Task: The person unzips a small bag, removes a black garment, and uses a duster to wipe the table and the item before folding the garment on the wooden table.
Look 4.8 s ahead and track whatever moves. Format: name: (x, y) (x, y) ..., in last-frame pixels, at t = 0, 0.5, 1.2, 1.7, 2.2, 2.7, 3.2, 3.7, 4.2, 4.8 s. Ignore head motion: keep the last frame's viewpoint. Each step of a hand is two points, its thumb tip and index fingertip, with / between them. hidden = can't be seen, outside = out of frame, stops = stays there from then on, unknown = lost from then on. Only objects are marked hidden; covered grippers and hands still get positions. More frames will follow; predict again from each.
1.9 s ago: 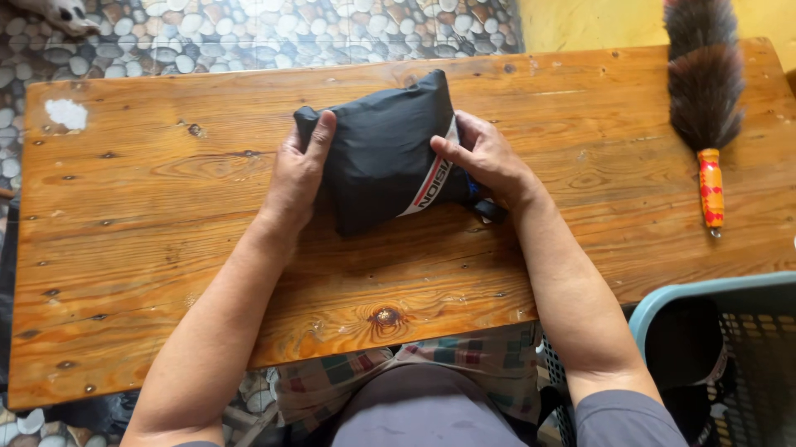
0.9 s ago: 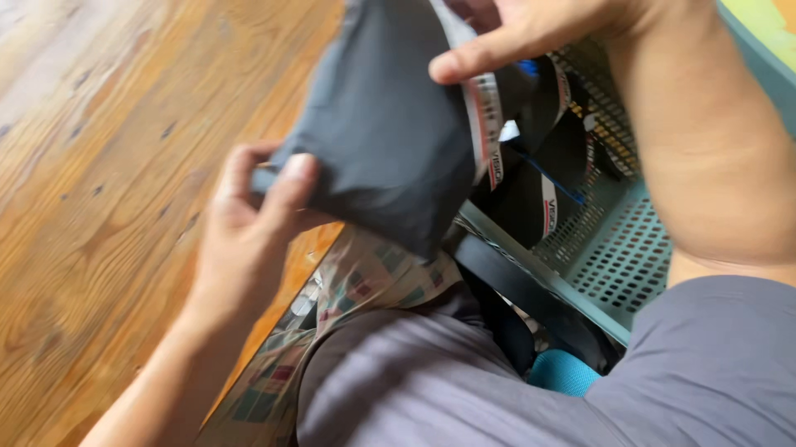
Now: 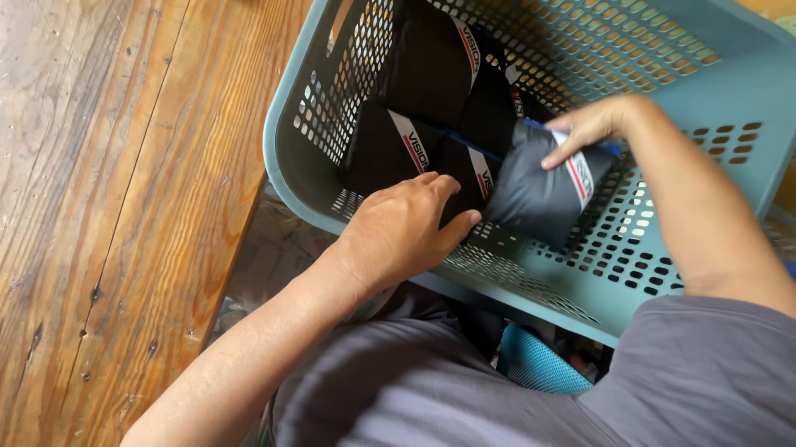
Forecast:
small black pouch with VISION label: (547, 184) (552, 249) (480, 421) hidden hidden hidden hidden hidden hidden hidden
left hand: (472, 220)/(455, 192) (505, 235)/(496, 203) outside outside outside outside outside outside outside outside
right hand: (546, 184)/(537, 166) (556, 242)/(560, 227) (241, 9)/outside outside outside outside outside outside outside outside

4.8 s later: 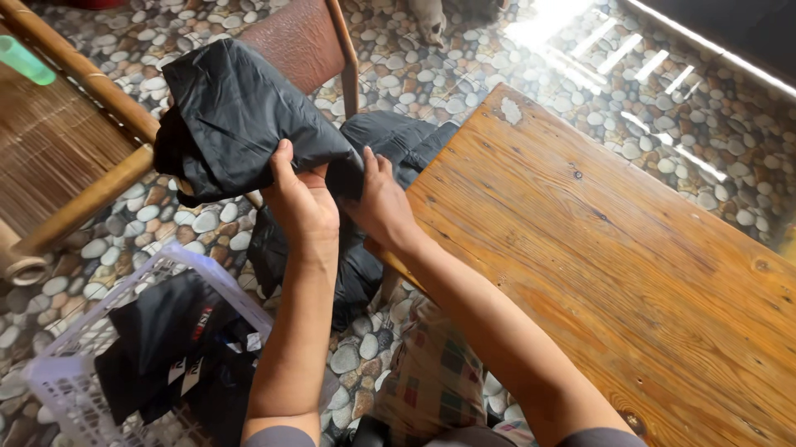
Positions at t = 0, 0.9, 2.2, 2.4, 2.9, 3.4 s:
black rain garment: (249, 122) (288, 151) (720, 311) (726, 307) stops
left hand: (282, 134)/(270, 128) (166, 316)/(119, 214) (604, 258)/(595, 205) (599, 231)/(586, 187) (619, 203)/(636, 164) (612, 196)/(619, 184)
right hand: (341, 203)/(367, 149) (505, 134)/(540, 86) (788, 388)/outside outside outside outside

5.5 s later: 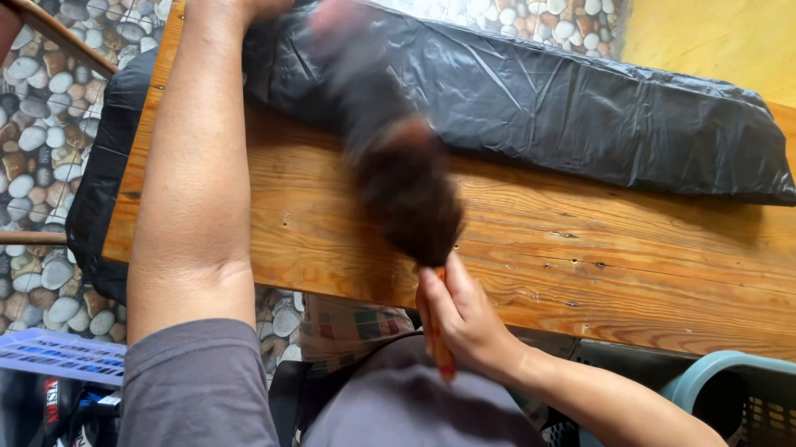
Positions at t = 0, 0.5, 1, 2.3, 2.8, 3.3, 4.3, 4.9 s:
feather duster with orange handle: (404, 180) (457, 178) (547, 234) (619, 232) (494, 187) (461, 201) outside (748, 109)
right hand: (421, 274)/(421, 290) (473, 283)/(478, 295) (555, 335)/(564, 351) (635, 335)/(643, 284) (484, 282)/(468, 223) (484, 312)/(462, 241) (781, 263)/(786, 274) (716, 168)/(747, 132)

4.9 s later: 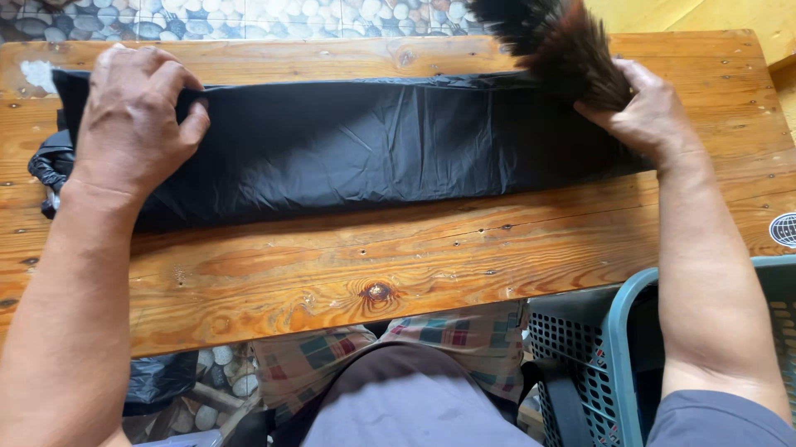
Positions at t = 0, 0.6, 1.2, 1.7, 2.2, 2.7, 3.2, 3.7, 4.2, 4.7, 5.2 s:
black rain garment: (361, 143) (356, 150) (342, 204) (341, 205) (341, 205) (341, 205) (341, 205) (341, 205) (365, 197) (364, 198) (347, 200)
feather duster with orange handle: (566, 52) (589, 41) (580, 220) (462, 245) (349, 247) (379, 272) (445, 282) (445, 237) (460, 212) (496, 199) (502, 187)
left hand: (201, 101)/(192, 87) (168, 128)/(162, 136) (194, 341)/(215, 302) (221, 360)/(187, 304) (136, 290)/(111, 250) (197, 261)/(171, 214) (197, 266)/(169, 218) (191, 258)/(165, 211) (154, 146)/(134, 87) (122, 131)/(109, 122) (180, 336)/(172, 313)
right hand: (580, 109)/(596, 68) (604, 112)/(604, 72) (655, 282)/(645, 254) (524, 319)/(515, 294) (413, 350)/(387, 294) (474, 364)/(450, 308) (511, 353)/(507, 323) (462, 338)/(458, 288) (474, 309)/(473, 293) (507, 296)/(517, 297) (514, 287)/(521, 286)

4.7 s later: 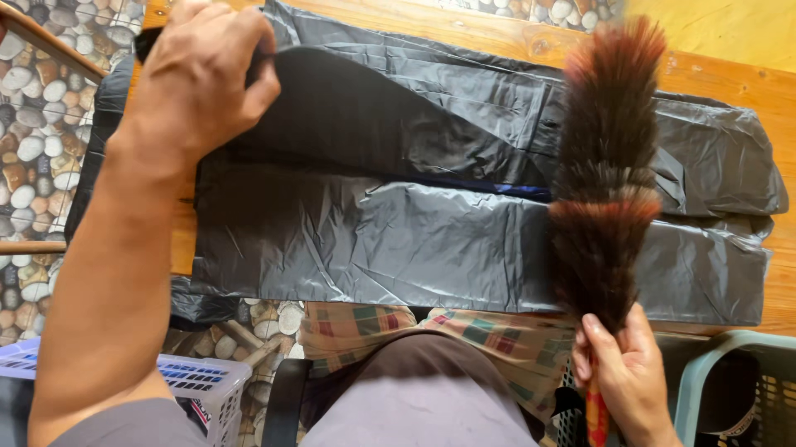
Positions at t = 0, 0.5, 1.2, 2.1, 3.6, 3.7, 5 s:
black rain garment: (473, 184) (453, 182) (460, 176) stops
feather duster with orange handle: (603, 217) (614, 207) (359, 316) (558, 247) (477, 278) (607, 238) (578, 211)
left hand: (268, 63)/(262, 51) (272, 274)/(270, 251) (272, 289)/(261, 263) (375, 89)/(372, 54) (407, 311)/(391, 280) (405, 306)/(402, 268) (422, 252)/(403, 228)
right hand: (589, 319)/(600, 323) (600, 312)/(607, 314) (474, 376)/(450, 326) (568, 363)/(568, 317) (559, 375)/(544, 341) (567, 341)/(568, 322) (561, 315)/(580, 273)

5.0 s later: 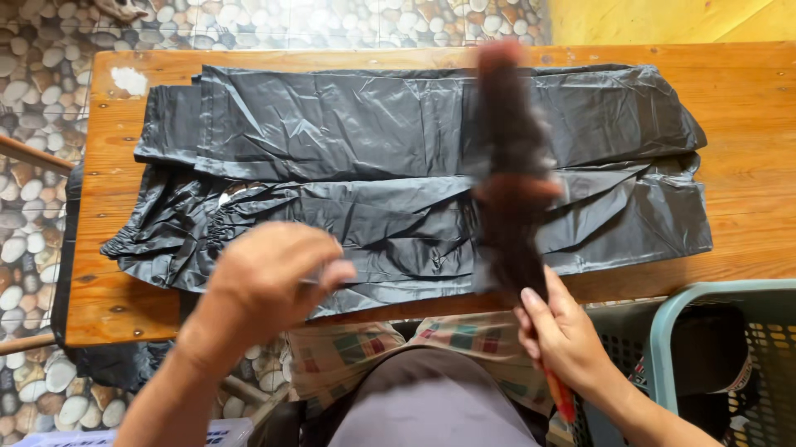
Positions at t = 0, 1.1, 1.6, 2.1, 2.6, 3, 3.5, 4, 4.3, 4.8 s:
black rain garment: (417, 180) (400, 182) (400, 186) (398, 191) (398, 191) (398, 191) (398, 191) (398, 191) (403, 193) (405, 193)
feather duster with orange handle: (515, 205) (622, 226) (775, 230) (497, 211) (297, 322) (699, 180) (570, 186) (388, 265) (671, 175) outside
left hand: (356, 273)/(339, 255) (409, 90)/(397, 82) (403, 240)/(411, 239) (422, 327)/(396, 248) (406, 297)/(394, 251) (426, 325)/(397, 252) (399, 291)/(393, 245) (352, 269)/(355, 236) (346, 250)/(357, 228) (321, 97)/(320, 53)
right hand: (519, 305)/(532, 262) (612, 320)/(610, 315) (713, 327)/(705, 331) (521, 322)/(517, 266) (418, 357)/(373, 307) (652, 271)/(682, 234) (611, 290)/(606, 242) (496, 349)/(469, 291) (688, 267)/(687, 240) (794, 256)/(794, 269)

